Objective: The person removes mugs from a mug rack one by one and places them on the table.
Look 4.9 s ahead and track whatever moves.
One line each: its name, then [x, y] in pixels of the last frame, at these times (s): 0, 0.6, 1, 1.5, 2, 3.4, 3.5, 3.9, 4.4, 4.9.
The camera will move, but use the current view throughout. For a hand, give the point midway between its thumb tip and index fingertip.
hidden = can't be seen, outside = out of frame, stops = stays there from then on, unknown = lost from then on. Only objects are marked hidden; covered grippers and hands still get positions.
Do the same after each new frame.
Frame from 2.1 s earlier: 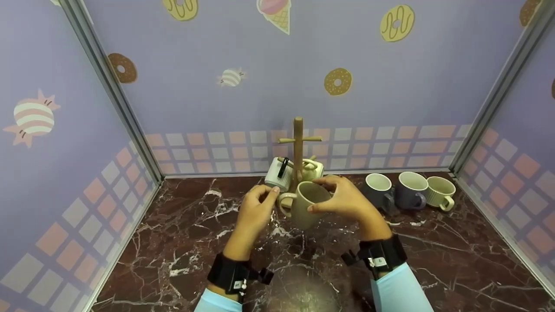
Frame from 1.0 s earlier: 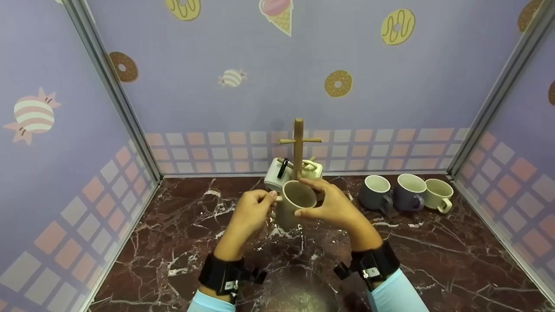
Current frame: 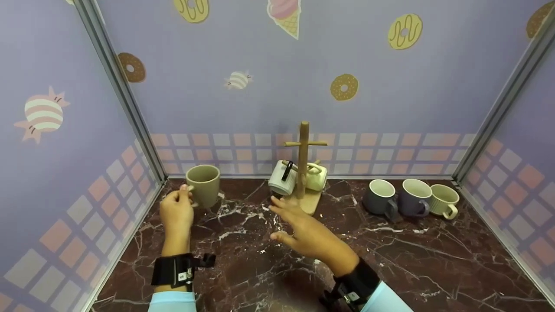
tall beige mug: [203, 185] [177, 194] [165, 202] [159, 206] stops
left hand: [186, 188] [162, 199] [150, 207] [144, 213] [144, 214] [232, 178] [242, 177] [266, 179] [275, 187] [280, 189]
right hand: [267, 218] [249, 246] [243, 258] [239, 267] [241, 264] [306, 198] [309, 197] unknown

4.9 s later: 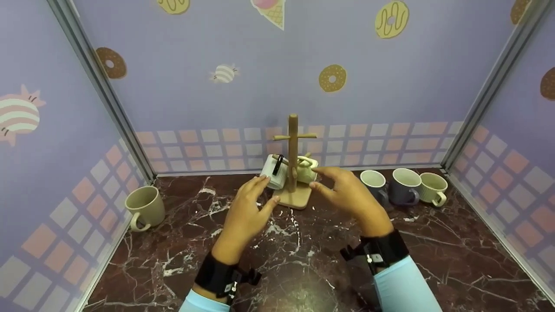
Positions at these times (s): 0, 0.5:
right hand: [308, 173] [299, 138]

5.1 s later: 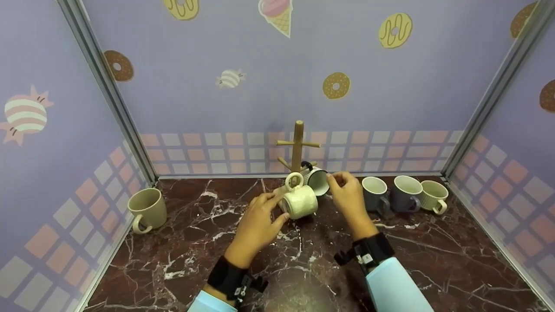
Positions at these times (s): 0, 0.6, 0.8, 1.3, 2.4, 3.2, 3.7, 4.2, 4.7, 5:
pale yellow mug with ring handle: [300, 201] [300, 201] [299, 201] [301, 201] [305, 202] [311, 200] [308, 201] [306, 205] [287, 202] [253, 188]
left hand: [283, 199] [279, 202] [283, 201] [289, 205] [294, 207] [277, 199] [279, 201] [280, 212] [261, 203] [231, 192]
right hand: [325, 174] [311, 194] [310, 194] [305, 195] [306, 197] [310, 190] [300, 197] [298, 201] [291, 198] [288, 200]

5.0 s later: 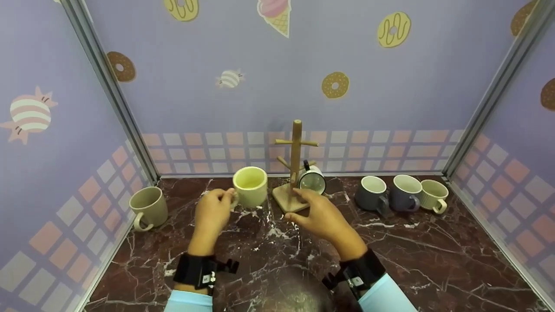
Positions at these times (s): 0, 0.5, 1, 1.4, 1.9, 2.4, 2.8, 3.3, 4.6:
pale yellow mug with ring handle: [251, 186] [207, 192] [185, 202] stops
left hand: [230, 191] [191, 199] [170, 210] [168, 213] [167, 215] [166, 206] [175, 195] [221, 185] [284, 192]
right hand: [287, 199] [268, 216] [257, 231] [254, 235] [251, 237] [262, 224] [284, 206] [309, 191] [316, 190]

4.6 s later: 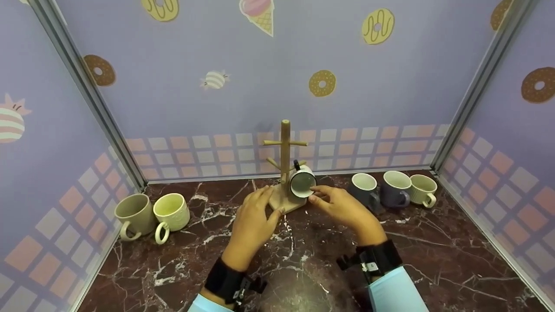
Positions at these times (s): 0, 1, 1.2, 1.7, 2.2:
right hand: [307, 190] [290, 132] [288, 126] [278, 120] [278, 122]

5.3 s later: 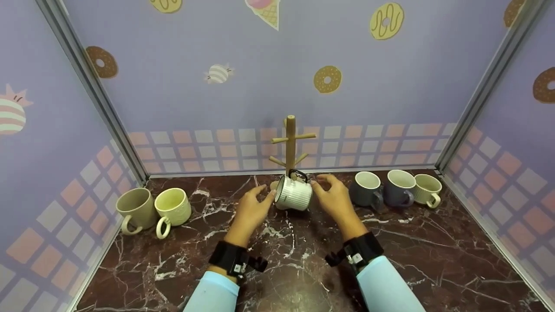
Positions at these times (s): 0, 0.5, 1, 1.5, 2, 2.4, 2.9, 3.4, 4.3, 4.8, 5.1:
white ribbed mug with black handle: [294, 193] [294, 193] [295, 193] [295, 193] [289, 198] [288, 198] [281, 190] [279, 192] [253, 192] [221, 195] [213, 198]
left hand: [267, 184] [274, 186] [279, 189] [276, 186] [267, 189] [263, 186] [261, 185] [268, 188] [258, 189] [229, 196] [220, 198]
right hand: [311, 176] [302, 184] [302, 185] [301, 186] [292, 193] [288, 195] [278, 189] [273, 193] [269, 203] [274, 201] [277, 199]

